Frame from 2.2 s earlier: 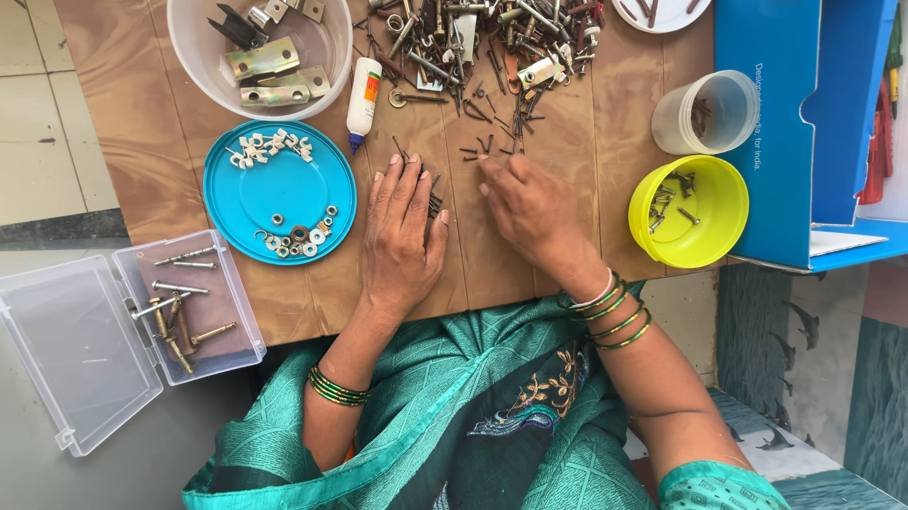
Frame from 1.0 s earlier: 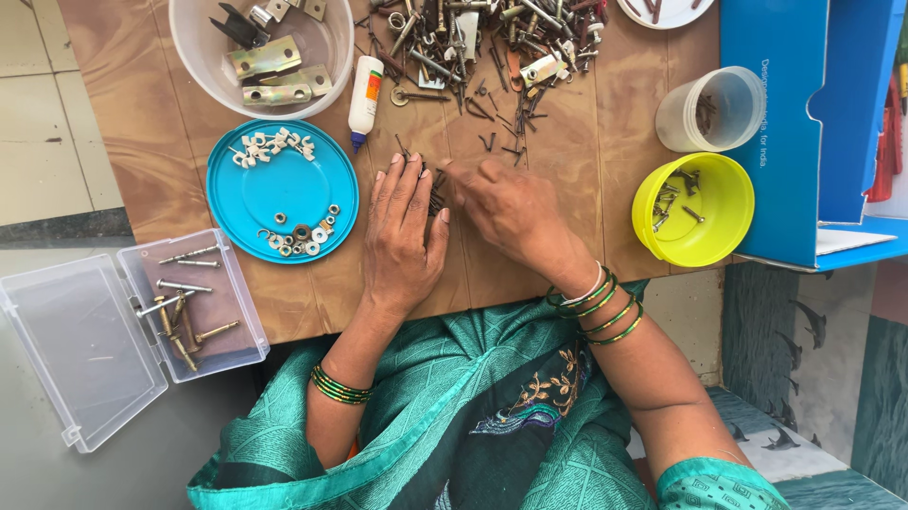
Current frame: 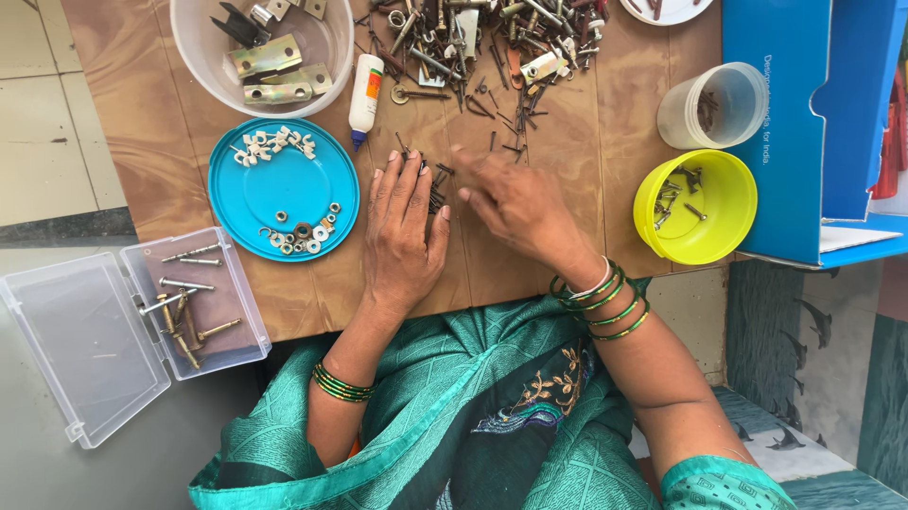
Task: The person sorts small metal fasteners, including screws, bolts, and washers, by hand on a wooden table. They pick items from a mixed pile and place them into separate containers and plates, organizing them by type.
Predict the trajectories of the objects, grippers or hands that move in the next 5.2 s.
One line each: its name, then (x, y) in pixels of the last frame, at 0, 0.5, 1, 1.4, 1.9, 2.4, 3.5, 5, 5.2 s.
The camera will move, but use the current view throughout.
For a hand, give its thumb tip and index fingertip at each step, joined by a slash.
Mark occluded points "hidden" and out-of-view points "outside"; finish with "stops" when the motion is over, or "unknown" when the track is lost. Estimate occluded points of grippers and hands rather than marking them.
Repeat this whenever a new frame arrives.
small dark nail: (492, 140) (493, 139) (482, 151) (482, 151) (441, 172) hidden hidden hidden hidden
small dark nail: (511, 149) (511, 149) (511, 149) (511, 149) (511, 149) (511, 149) (512, 146) (483, 154) (460, 155)
right hand: (466, 194)/(460, 150) (485, 183)/(494, 139) (457, 203)/(454, 155) (464, 199)/(464, 154) (464, 198)/(459, 164) (455, 210)/(440, 183) (511, 182)/(509, 147) (484, 201)/(496, 149) (463, 202)/(473, 148)

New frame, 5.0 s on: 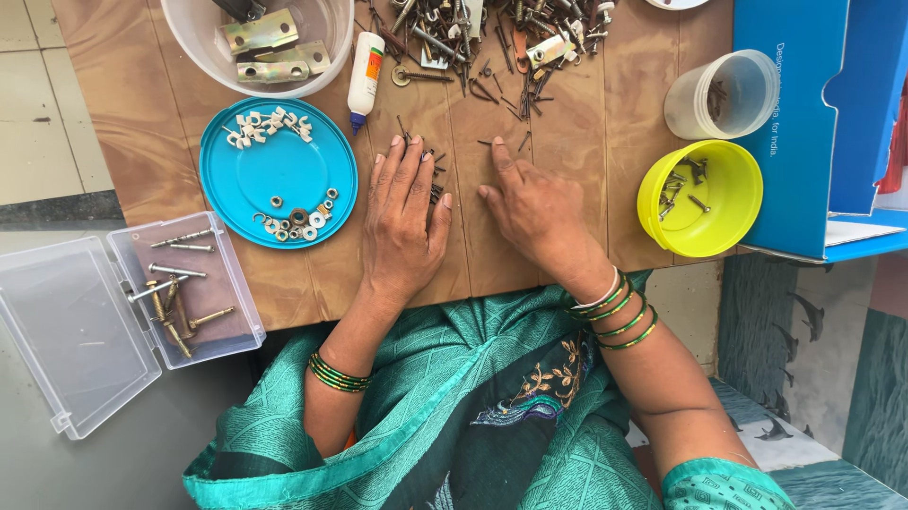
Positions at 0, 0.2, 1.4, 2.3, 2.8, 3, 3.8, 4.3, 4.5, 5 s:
small dark nail: (485, 143) (462, 143) (433, 149) (433, 149) (433, 149) (433, 149) hidden hidden hidden hidden
small dark nail: (522, 142) (522, 142) (518, 134) (477, 167) (445, 173) hidden hidden hidden hidden hidden
bent rusty nail: hidden hidden (473, 97) (473, 97) (473, 97) (473, 97) (473, 97) (473, 97) (473, 97) (463, 149)
slightly bent rusty nail: hidden hidden (488, 92) (488, 92) (488, 92) (488, 92) (488, 92) (480, 116) (475, 114) (478, 152)
right hand: (485, 191)/(498, 138) (464, 192)/(475, 136) (509, 180)/(521, 140) (497, 189)/(504, 149) (461, 200)/(455, 161) (458, 189)/(456, 141) (470, 181)/(465, 138) (491, 146)/(485, 130) (494, 138)/(491, 128) (478, 157)/(486, 156)

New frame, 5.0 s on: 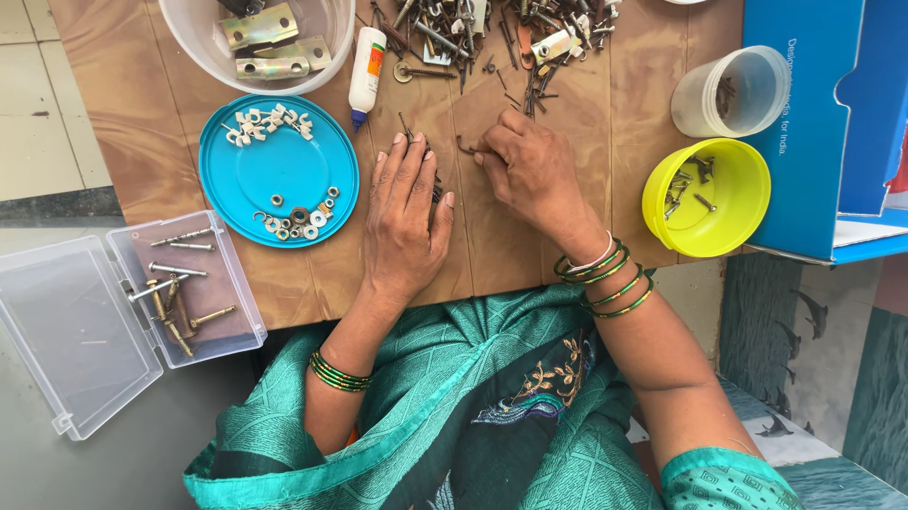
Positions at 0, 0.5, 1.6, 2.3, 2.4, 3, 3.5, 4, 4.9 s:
small dark nail: hidden hidden hidden hidden hidden (509, 112) (508, 126) (507, 126) (461, 154)
right hand: (479, 154)/(487, 153) (495, 158)/(505, 153) (487, 165)/(489, 161) (544, 147)/(540, 143) (613, 125)/(612, 124) (564, 136)/(556, 118) (532, 153)/(525, 133) (512, 157)/(504, 131) (468, 184)/(465, 147)

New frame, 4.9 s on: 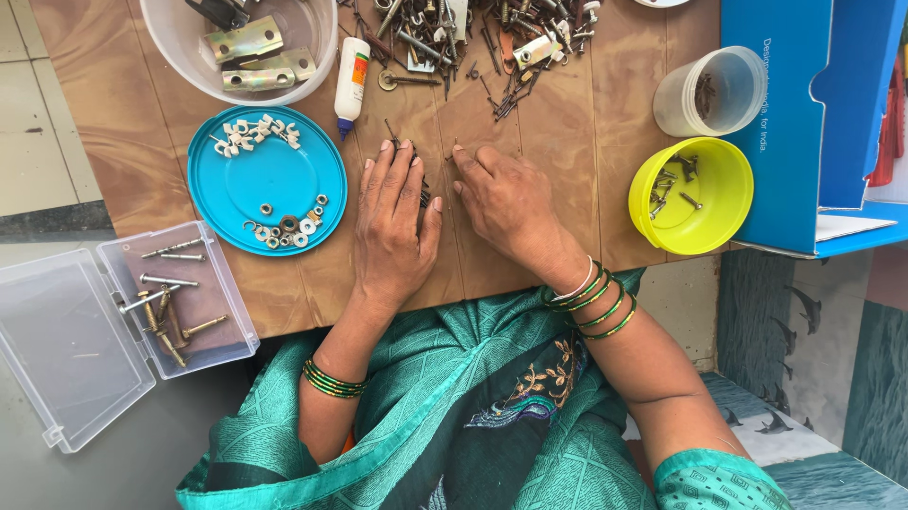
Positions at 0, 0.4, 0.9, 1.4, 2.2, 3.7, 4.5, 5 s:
small dark nail: (450, 156) (438, 179) hidden hidden hidden hidden hidden hidden
small dark nail: hidden hidden hidden hidden (486, 115) (446, 145) (429, 159) hidden
right hand: (458, 186)/(454, 149) (466, 187)/(459, 150) (494, 165)/(494, 124) (474, 178)/(467, 137) (470, 175)/(472, 128) (456, 182)/(456, 139) (456, 189)/(446, 147) (464, 195)/(455, 166)

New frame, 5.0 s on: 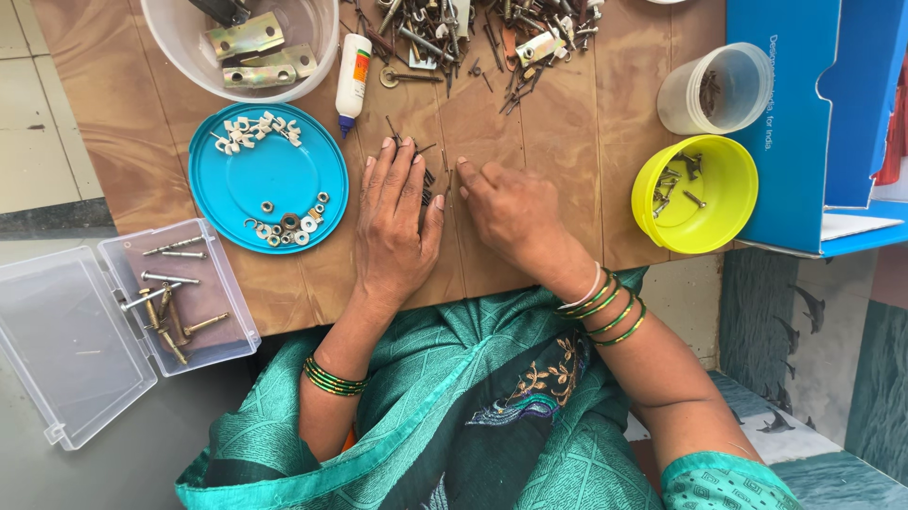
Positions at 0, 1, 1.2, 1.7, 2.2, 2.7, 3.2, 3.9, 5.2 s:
small dark nail: hidden hidden hidden (508, 99) (493, 108) (441, 169) hidden hidden hidden
right hand: (464, 192)/(455, 163) (457, 202)/(445, 181) (467, 193)/(453, 168) (510, 144)/(510, 105) (503, 141)/(500, 108) (472, 186)/(457, 148) (498, 152)/(504, 109) (503, 155)/(509, 107) (466, 185)/(445, 154)

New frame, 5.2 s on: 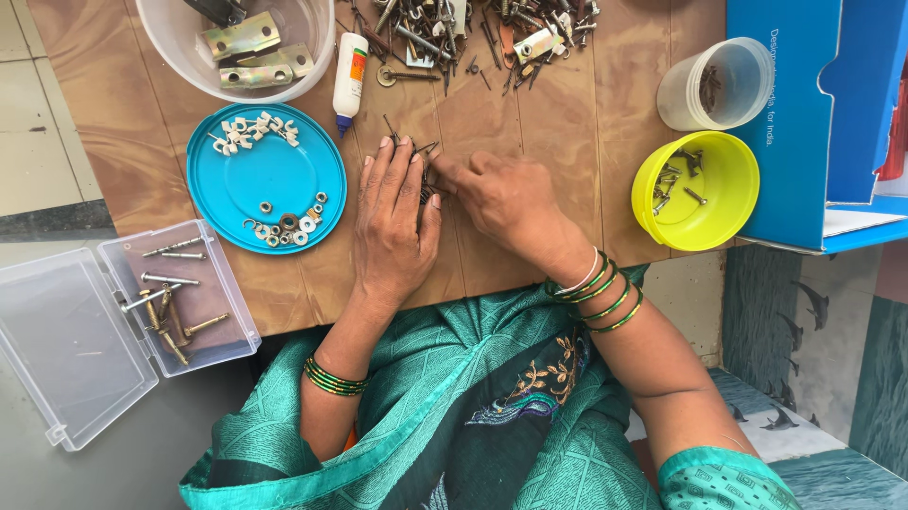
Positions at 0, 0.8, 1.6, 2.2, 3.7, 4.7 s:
long curved rusty nail: (509, 78) (486, 104) (431, 155) hidden hidden hidden
small rusty nut: hidden hidden hidden hidden (345, 157) (258, 196)
right hand: (462, 184)/(440, 153) (480, 173)/(479, 127) (458, 189)/(439, 156) (523, 118)/(537, 64) (358, 181)/(347, 159) (504, 133)/(513, 92)

